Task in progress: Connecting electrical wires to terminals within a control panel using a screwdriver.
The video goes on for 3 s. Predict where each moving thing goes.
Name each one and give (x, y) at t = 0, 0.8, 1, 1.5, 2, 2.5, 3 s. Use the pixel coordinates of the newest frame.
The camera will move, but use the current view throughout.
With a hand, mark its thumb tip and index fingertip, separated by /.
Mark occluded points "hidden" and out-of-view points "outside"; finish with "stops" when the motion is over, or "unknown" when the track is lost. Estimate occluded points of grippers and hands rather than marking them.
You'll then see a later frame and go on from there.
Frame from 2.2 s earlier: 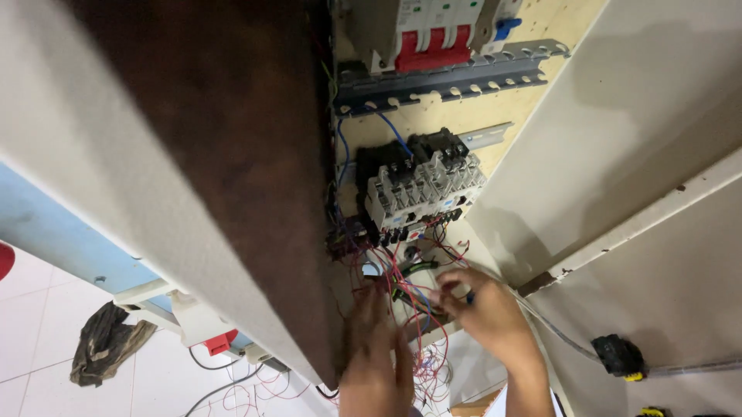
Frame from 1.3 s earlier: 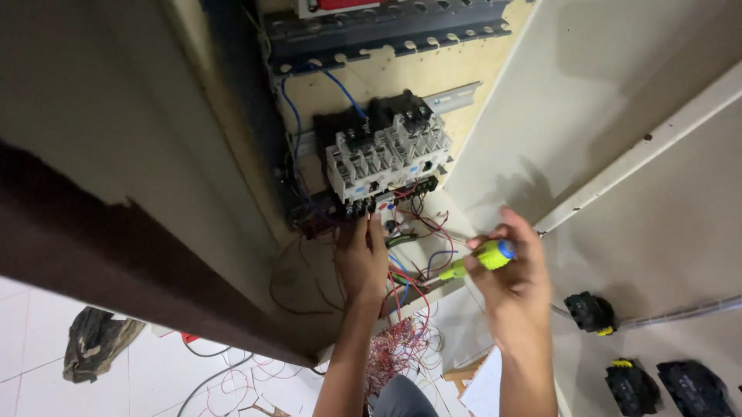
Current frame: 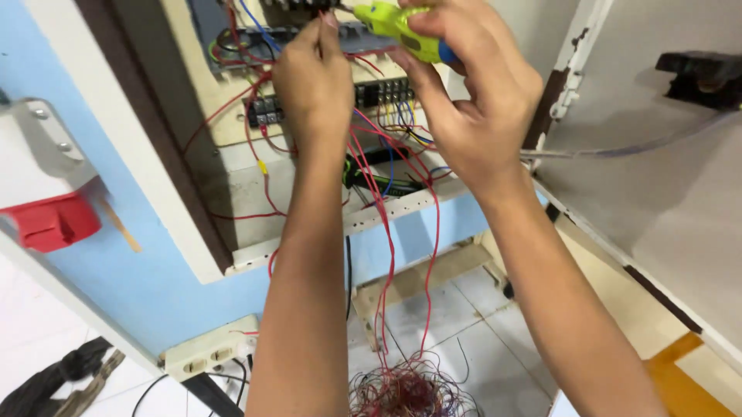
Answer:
lime-green screwdriver with blue cap: (400, 28) (388, 86) (375, 73) (389, 53) (387, 71) (386, 88) hidden
bunch of long red wires: (380, 203) (382, 205) (384, 209) (382, 211) (386, 218) stops
left hand: (327, 11)/(335, 20) (333, 51)/(335, 47) (334, 55)/(340, 67) (332, 58)/(339, 64) (335, 58)/(340, 66) (331, 59)/(330, 67) (347, 89)/(330, 58)
right hand: (400, 36)/(419, 15) (382, 95)/(400, 87) (371, 80)/(387, 75) (389, 64)/(408, 58) unknown

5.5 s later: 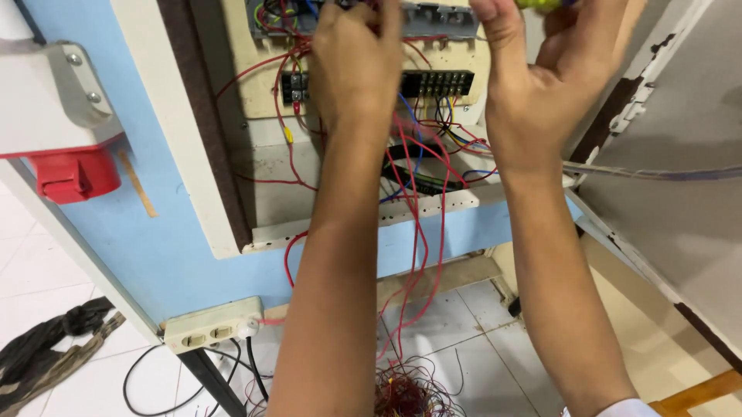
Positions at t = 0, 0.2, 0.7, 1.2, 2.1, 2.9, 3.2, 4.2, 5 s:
lime-green screwdriver with blue cap: (536, 3) (523, 11) (465, 20) (452, 18) (460, 20) (406, 33) (432, 20) (439, 12) (430, 25)
bunch of long red wires: (414, 208) (412, 205) (411, 204) (412, 194) (416, 197) (414, 198) (410, 203) (415, 193) (416, 198)
left hand: outside/(386, 37) (376, 15)/(353, 8) (370, 21)/(367, 12) outside outside outside/(370, 11) (368, 5)/(364, 21) outside outside/(366, 3)
right hand: outside (523, 23)/outside (462, 31)/(484, 27) (449, 46)/(469, 44) (465, 41)/(488, 45) (424, 85)/(406, 88) (415, 50)/(440, 3) (446, 28)/(463, 21) (429, 43)/(434, 36)

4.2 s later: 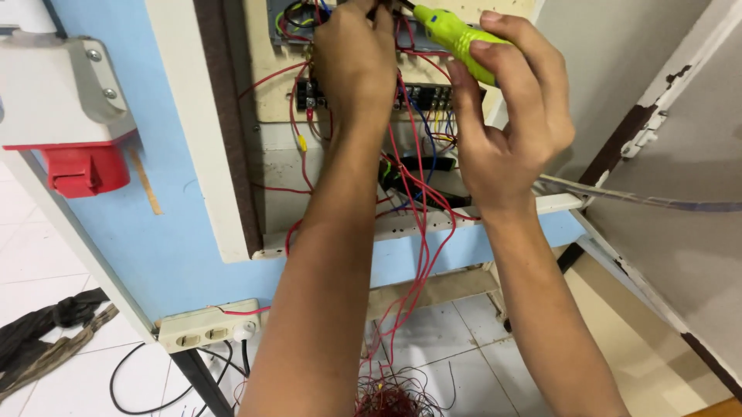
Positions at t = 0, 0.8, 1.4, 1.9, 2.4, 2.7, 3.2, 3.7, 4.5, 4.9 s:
lime-green screwdriver with blue cap: (457, 38) (447, 50) (435, 51) (424, 47) (436, 34) (439, 42) (436, 43) (513, 93) (400, 114) (475, 150)
bunch of long red wires: (420, 208) (420, 213) (420, 211) (413, 212) (408, 212) (405, 220) (407, 220) (389, 210) (381, 212) (380, 210)
left hand: (381, 10)/(381, 4) (380, 12)/(382, 20) (386, 12)/(373, 29) (370, 7)/(369, 32) (372, 15)/(366, 27) (375, 21)/(368, 24) (360, 31)/(357, 14) (373, 47)/(350, 11) (330, 51)/(334, 33) (332, 77)/(322, 19)
right hand: (463, 54)/(480, 49) (445, 67)/(451, 61) (430, 90)/(450, 68) (427, 65)/(422, 47) (425, 41)/(429, 24) (448, 62)/(445, 30) (413, 64)/(445, 27) (514, 39)/(518, 24) (386, 125)/(382, 129) (446, 133)/(427, 143)

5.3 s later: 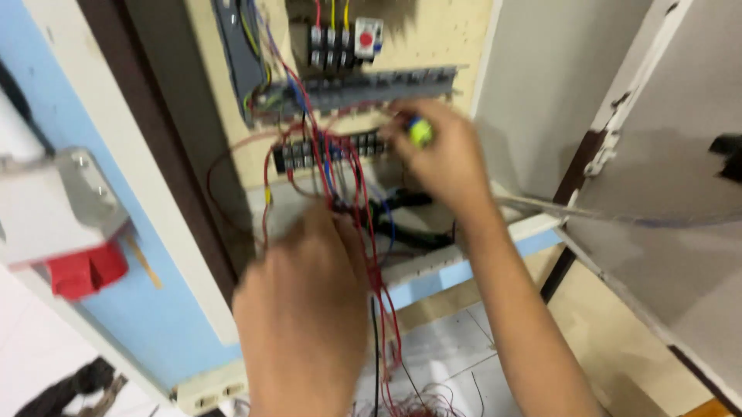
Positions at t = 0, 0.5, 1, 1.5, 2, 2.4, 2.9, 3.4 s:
lime-green screwdriver with blue cap: (419, 131) (445, 189) (480, 255) (529, 351) outside outside outside outside
bunch of long red wires: (362, 220) (340, 195) (339, 211) (345, 201) (340, 196) (340, 178) (325, 155) (353, 263)
single red wire: (365, 107) (387, 148) (529, 272) (451, 352) hidden hidden hidden hidden
left hand: (330, 232)/(325, 247) (384, 235)/(347, 206) (251, 120)/(267, 130) (219, 4)/(218, 10) (232, 44)/(225, 32) (243, 57)/(211, 34) (226, 11)/(237, 25) (282, 144)/(270, 143)
right hand: (383, 135)/(386, 118) (418, 209)/(411, 202) (603, 331)/(620, 343) (487, 359)/(485, 349) outside outside outside outside

